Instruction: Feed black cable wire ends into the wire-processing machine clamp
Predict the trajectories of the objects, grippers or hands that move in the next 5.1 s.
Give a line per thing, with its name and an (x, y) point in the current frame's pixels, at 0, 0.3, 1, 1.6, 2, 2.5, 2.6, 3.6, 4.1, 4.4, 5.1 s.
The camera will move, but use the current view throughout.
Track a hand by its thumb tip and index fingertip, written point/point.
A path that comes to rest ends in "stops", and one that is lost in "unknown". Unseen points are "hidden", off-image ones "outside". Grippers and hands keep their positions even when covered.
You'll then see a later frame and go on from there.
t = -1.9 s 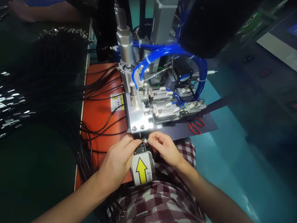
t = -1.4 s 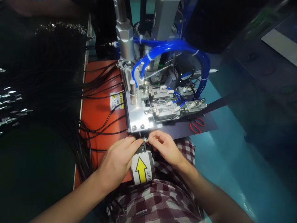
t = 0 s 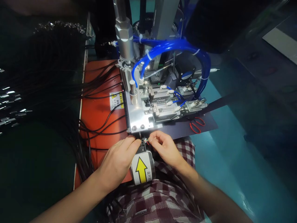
right hand: (149, 139)/(150, 143) (149, 139)/(148, 140) (148, 142)/(144, 137) (148, 144)/(144, 138) (153, 145)/(148, 140) (151, 142)/(148, 136) (150, 141)/(148, 136) (151, 140)/(151, 143) (150, 138)/(148, 137) (149, 137)/(149, 142) (151, 142)/(151, 148)

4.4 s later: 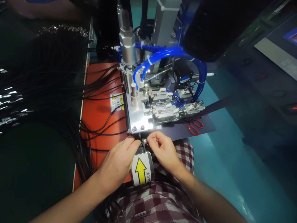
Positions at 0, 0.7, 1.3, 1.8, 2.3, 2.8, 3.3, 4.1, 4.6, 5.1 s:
black cable with stripped wire ends: (142, 142) (144, 143) (144, 143) (144, 145) (148, 142) (151, 141) (105, 141) stops
left hand: (134, 149)/(140, 148) (134, 149)/(141, 147) (130, 154)/(139, 146) (135, 152)/(140, 145) (137, 151)/(144, 144) (138, 150)/(145, 142) (113, 171)/(122, 151) (105, 152)/(116, 139) (86, 166)/(107, 156) (111, 176)/(120, 165)
right hand: (148, 138)/(149, 143) (150, 143)/(151, 149) (148, 137)/(149, 144) (147, 136)/(149, 143) (147, 135)/(150, 143) (148, 135)/(148, 143) (147, 136)/(148, 144) (160, 138)/(157, 146) (168, 137)/(167, 147) (146, 183)/(142, 177)

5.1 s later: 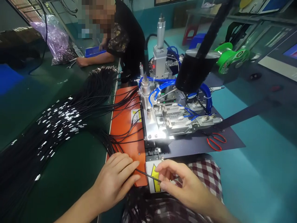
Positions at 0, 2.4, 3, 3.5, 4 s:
black cable with stripped wire ends: (145, 174) (136, 163) (158, 164) (165, 157) (159, 155)
left hand: (133, 172)/(139, 164) (117, 144)/(122, 133) (156, 170)/(159, 174) (162, 158)/(166, 165) (158, 156)/(160, 164)
right hand: (161, 181)/(157, 175) (159, 184)/(155, 188) (165, 167)/(164, 166) (173, 153)/(171, 159) (163, 154)/(165, 158)

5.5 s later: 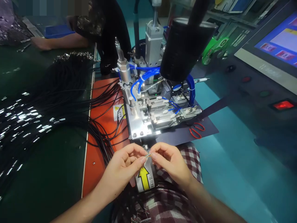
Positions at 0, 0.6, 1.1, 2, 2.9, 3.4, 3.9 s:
black cable with stripped wire ends: (147, 156) (148, 160) (147, 159) (146, 158) (146, 147) stops
left hand: (148, 156)/(147, 156) (150, 159)/(148, 162) (149, 159)/(147, 163) (148, 157)/(146, 163) (136, 155)/(145, 150) stops
right hand: (151, 154)/(151, 157) (151, 153)/(152, 159) (150, 158)/(152, 162) (149, 156)/(150, 162) (149, 144)/(151, 150) stops

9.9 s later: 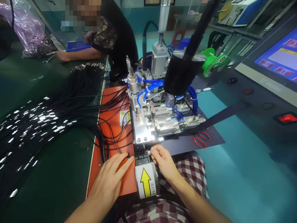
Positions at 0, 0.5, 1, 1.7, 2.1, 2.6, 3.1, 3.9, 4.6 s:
black cable with stripped wire ends: hidden hidden hidden hidden hidden hidden (131, 201) (152, 160) (151, 159)
left hand: (117, 173)/(133, 158) (117, 173)/(133, 159) (120, 157)/(130, 145) (110, 168)/(115, 176) (106, 175)/(115, 171) (107, 157)/(106, 159) (125, 189)/(113, 190) (150, 162)/(154, 168) (151, 162)/(152, 164)
right hand: (151, 147)/(152, 154) (162, 147)/(159, 152) (167, 149)/(164, 155) (172, 151)/(169, 159) (170, 153)/(167, 162) (167, 156)/(164, 165) (159, 158)/(157, 168) (164, 152)/(159, 162) (154, 159)/(154, 162)

